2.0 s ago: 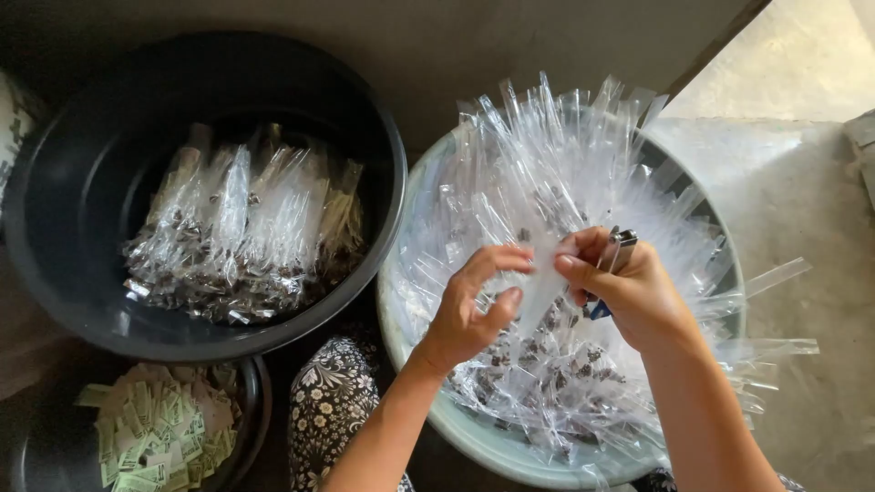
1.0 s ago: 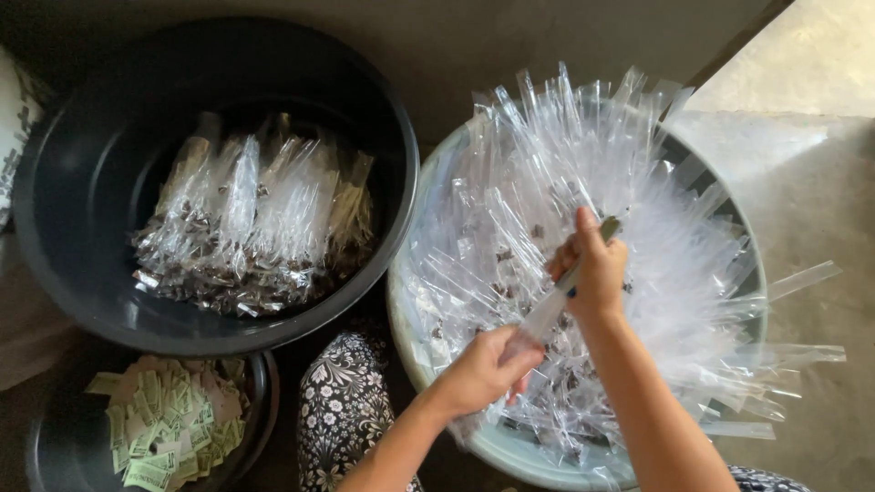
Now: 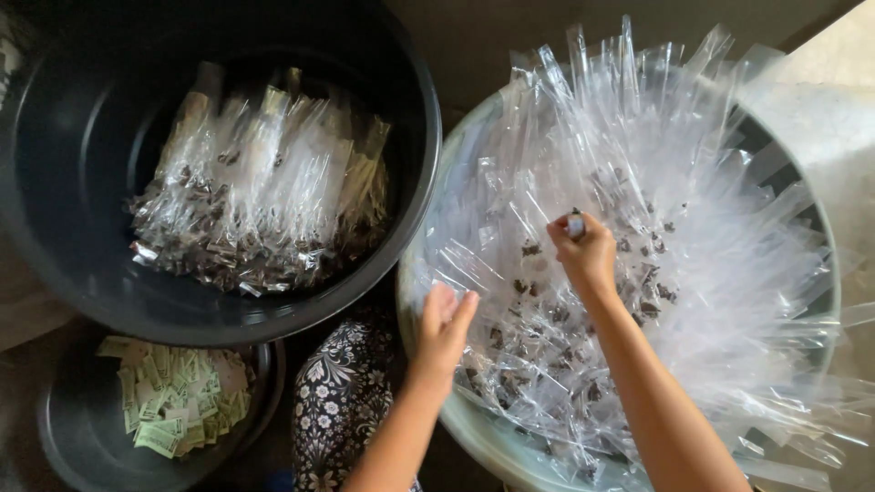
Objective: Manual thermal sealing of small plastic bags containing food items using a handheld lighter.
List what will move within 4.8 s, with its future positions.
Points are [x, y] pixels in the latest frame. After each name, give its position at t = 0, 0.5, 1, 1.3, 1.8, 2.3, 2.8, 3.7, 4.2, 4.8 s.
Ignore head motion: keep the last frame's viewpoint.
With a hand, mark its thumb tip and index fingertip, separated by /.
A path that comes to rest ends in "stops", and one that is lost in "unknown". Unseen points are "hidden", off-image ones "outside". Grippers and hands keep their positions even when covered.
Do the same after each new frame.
small metal and blue stapler: [576, 227] [705, 257] [688, 283] [823, 331] [749, 309] [676, 291] [705, 285] [872, 355] [739, 325] [714, 312]
bunch of clear plastic bags: hidden [644, 276] [604, 303] [661, 322] [636, 315] [612, 312] [593, 294] [709, 311] [645, 320] [593, 315]
left hand: [478, 293]/[445, 284] [538, 201]/[538, 199] [598, 342]/[606, 339] [498, 286]/[474, 256] [518, 210]/[523, 206] [580, 281]/[583, 270] [526, 270]/[553, 272] [511, 288]/[483, 270] [583, 257]/[575, 253] [582, 326]/[586, 367]
right hand: [549, 229]/[553, 231] [654, 230]/[655, 232] [620, 264]/[627, 256] [741, 301]/[755, 306] [683, 290]/[684, 290] [611, 283]/[614, 238] [642, 257]/[645, 250] [782, 325]/[797, 316] [669, 303]/[672, 277] [635, 304]/[642, 239]

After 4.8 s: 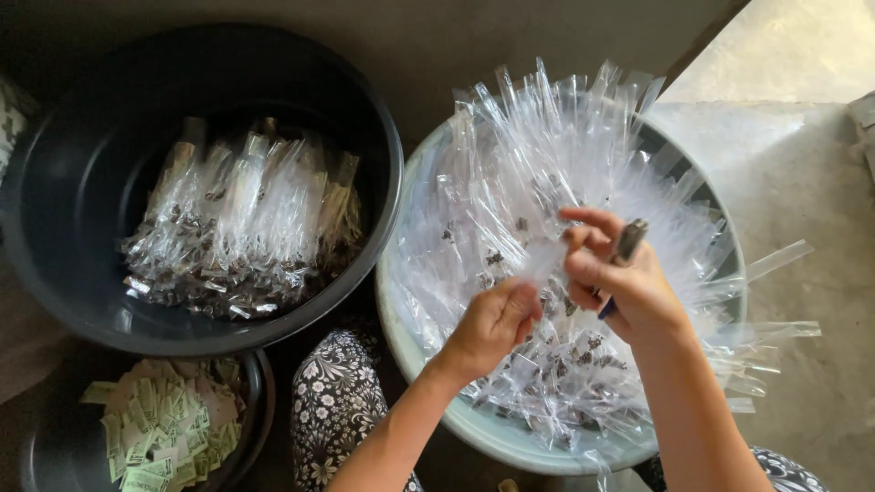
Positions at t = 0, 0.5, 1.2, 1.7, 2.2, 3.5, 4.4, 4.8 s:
small metal and blue stapler: [622, 260] [557, 255] [471, 256] [506, 244] [619, 247] [633, 215] [721, 227] [715, 240]
bunch of clear plastic bags: [536, 277] [501, 317] [238, 216] hidden hidden hidden hidden hidden
bunch of clear plastic bags: hidden hidden hidden hidden [573, 254] [557, 243] [604, 237] [610, 249]
left hand: [528, 287]/[538, 324] [533, 300]/[530, 329] [244, 251]/[212, 234] [449, 318]/[410, 302] [467, 230]/[469, 227] [532, 202]/[532, 190] [429, 346]/[494, 322] [457, 318]/[472, 317]
right hand: [564, 261]/[564, 214] [551, 208]/[538, 259] [446, 265]/[447, 257] [484, 251]/[481, 242] [578, 234]/[580, 231] [580, 204]/[587, 199] [656, 216]/[666, 214] [654, 227]/[662, 231]

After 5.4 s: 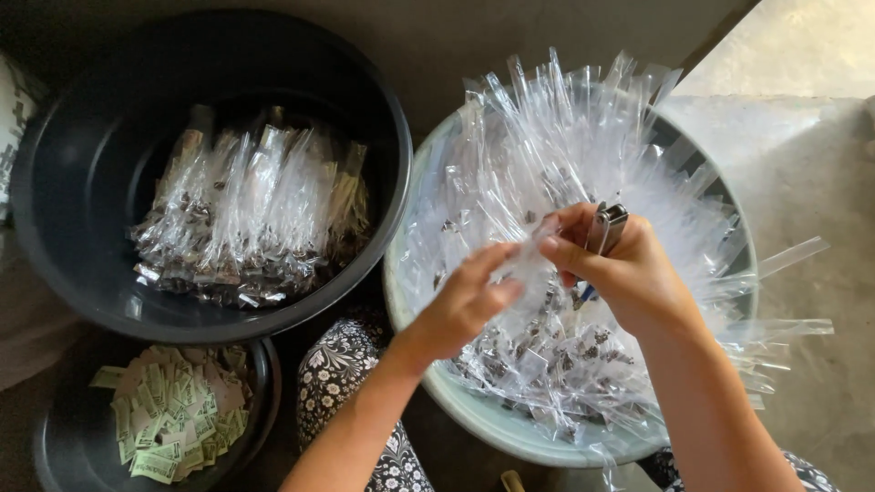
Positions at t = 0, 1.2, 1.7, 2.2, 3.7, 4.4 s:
small metal and blue stapler: [600, 243] [638, 224] [490, 264] [591, 255] [574, 249] [573, 239]
bunch of clear plastic bags: [526, 273] [352, 328] [263, 195] hidden hidden hidden
bunch of clear plastic bags: hidden hidden hidden [549, 254] [519, 269] [517, 284]
left hand: [523, 286]/[544, 271] [384, 307]/[387, 314] [279, 219]/[239, 186] [461, 246]/[460, 258] [515, 260]/[497, 242] [527, 274]/[543, 297]
right hand: [546, 246]/[547, 253] [657, 177]/[624, 206] [458, 277]/[472, 269] [555, 238]/[562, 234] [523, 252]/[524, 239] [526, 253]/[533, 246]

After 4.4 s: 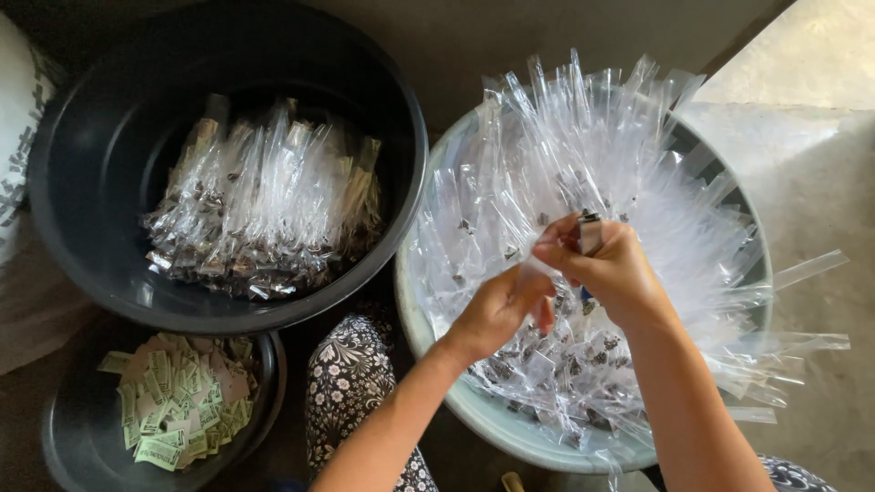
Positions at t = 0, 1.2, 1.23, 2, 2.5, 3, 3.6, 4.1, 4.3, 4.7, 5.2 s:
small metal and blue stapler: [589, 242] [567, 242] [569, 241] [566, 244] [613, 250] [648, 249] [617, 235] [691, 267] [693, 268] [663, 257] [628, 238]
bunch of clear plastic bags: [530, 284] [501, 349] [499, 349] [239, 189] hidden hidden hidden hidden hidden hidden hidden
bunch of clear plastic bags: hidden hidden hidden hidden hidden [592, 260] [559, 257] [591, 280] [598, 248] [584, 272] [566, 253]
left hand: [541, 275]/[556, 299] [538, 315]/[534, 336] [534, 318]/[530, 340] [263, 233]/[233, 209] [471, 232]/[429, 226] [529, 208]/[542, 191] [535, 269]/[561, 269] [497, 315]/[513, 299] [475, 192]/[444, 180] [486, 175]/[489, 178] [538, 251]/[561, 219]
right hand: [541, 254]/[547, 247] [550, 203]/[549, 250] [553, 203]/[552, 249] [533, 225]/[552, 247] [581, 235]/[584, 228] [594, 238]/[599, 210] [567, 228]/[570, 224] [643, 268]/[641, 271] [636, 264]/[641, 270] [614, 251]/[615, 251] [588, 232]/[576, 206]

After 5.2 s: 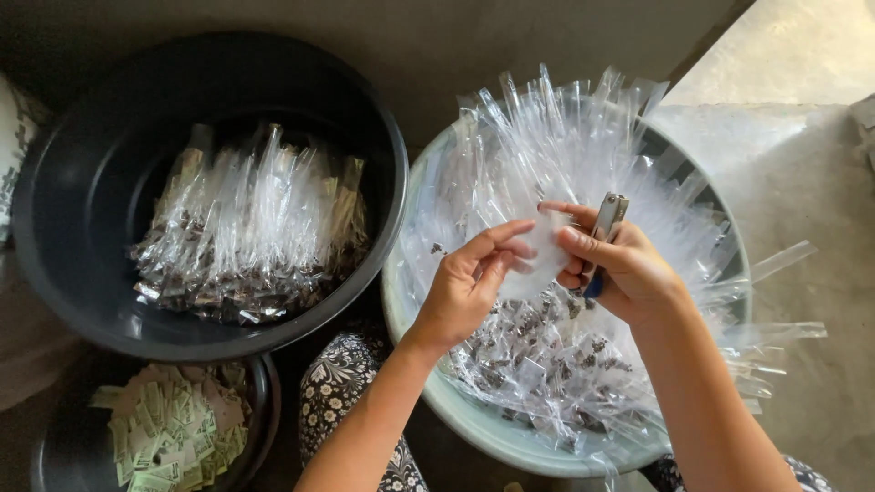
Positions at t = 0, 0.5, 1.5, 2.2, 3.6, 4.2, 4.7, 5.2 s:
small metal and blue stapler: [602, 239] [623, 250] [621, 244] [570, 252] [563, 312] [680, 335] [858, 336] outside
bunch of clear plastic bags: [544, 257] [546, 267] [546, 269] [506, 317] hidden hidden hidden hidden
bunch of clear plastic bags: hidden hidden hidden hidden [517, 314] [620, 338] [739, 322] [765, 303]
left hand: [514, 256]/[533, 225] [476, 245]/[490, 237] [571, 269]/[575, 283] [545, 299]/[533, 325] [512, 380]/[480, 307] [538, 325]/[549, 339] [592, 336]/[557, 295] [592, 303]/[591, 311]
right hand: [563, 236]/[551, 211] [576, 250]/[577, 242] [561, 252]/[569, 247] [565, 209]/[548, 250] [527, 301]/[522, 294] [636, 340]/[630, 328] [797, 310]/[795, 301] [834, 291]/[833, 291]

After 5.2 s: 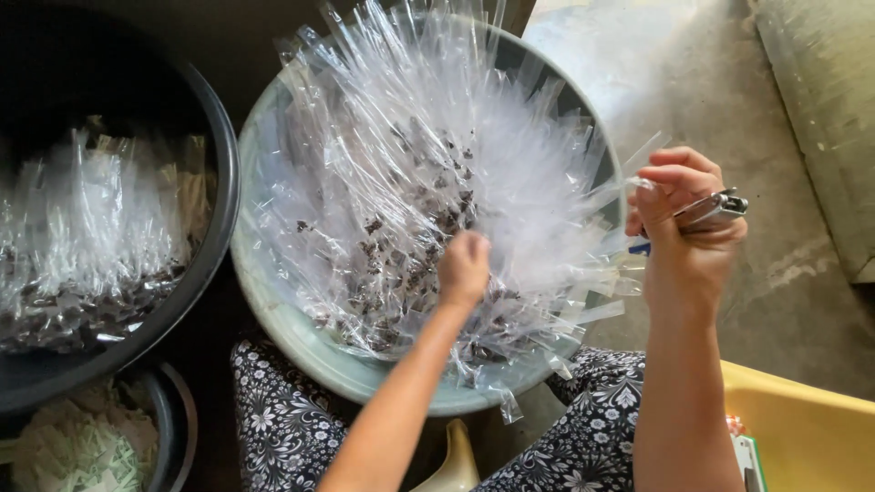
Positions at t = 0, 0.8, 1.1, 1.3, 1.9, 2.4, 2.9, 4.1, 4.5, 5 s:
small metal and blue stapler: [697, 219] [586, 232] [577, 226] [496, 211] [517, 211] [618, 167] [591, 168] [505, 202] [525, 195] [526, 192]
bunch of clear plastic bags: [588, 212] [488, 254] [455, 241] [437, 244] [456, 244] [514, 207] [512, 194] [442, 235] [456, 234] [464, 232]
left hand: [480, 239]/[483, 247] [378, 211]/[384, 188] [330, 204]/[347, 200] [382, 216]/[398, 208] [394, 230]/[427, 225] [444, 305]/[452, 297] [386, 154]/[394, 164] [432, 229]/[447, 224] [415, 215]/[434, 221] [495, 246]/[508, 207]
right hand: [642, 185]/[646, 185] [524, 232]/[520, 214] [504, 236]/[497, 219] [438, 222]/[434, 169] [464, 214]/[467, 204] [559, 169]/[563, 161] [538, 160]/[548, 164] [454, 211]/[453, 192] [474, 200]/[477, 189] [467, 208]/[478, 196]

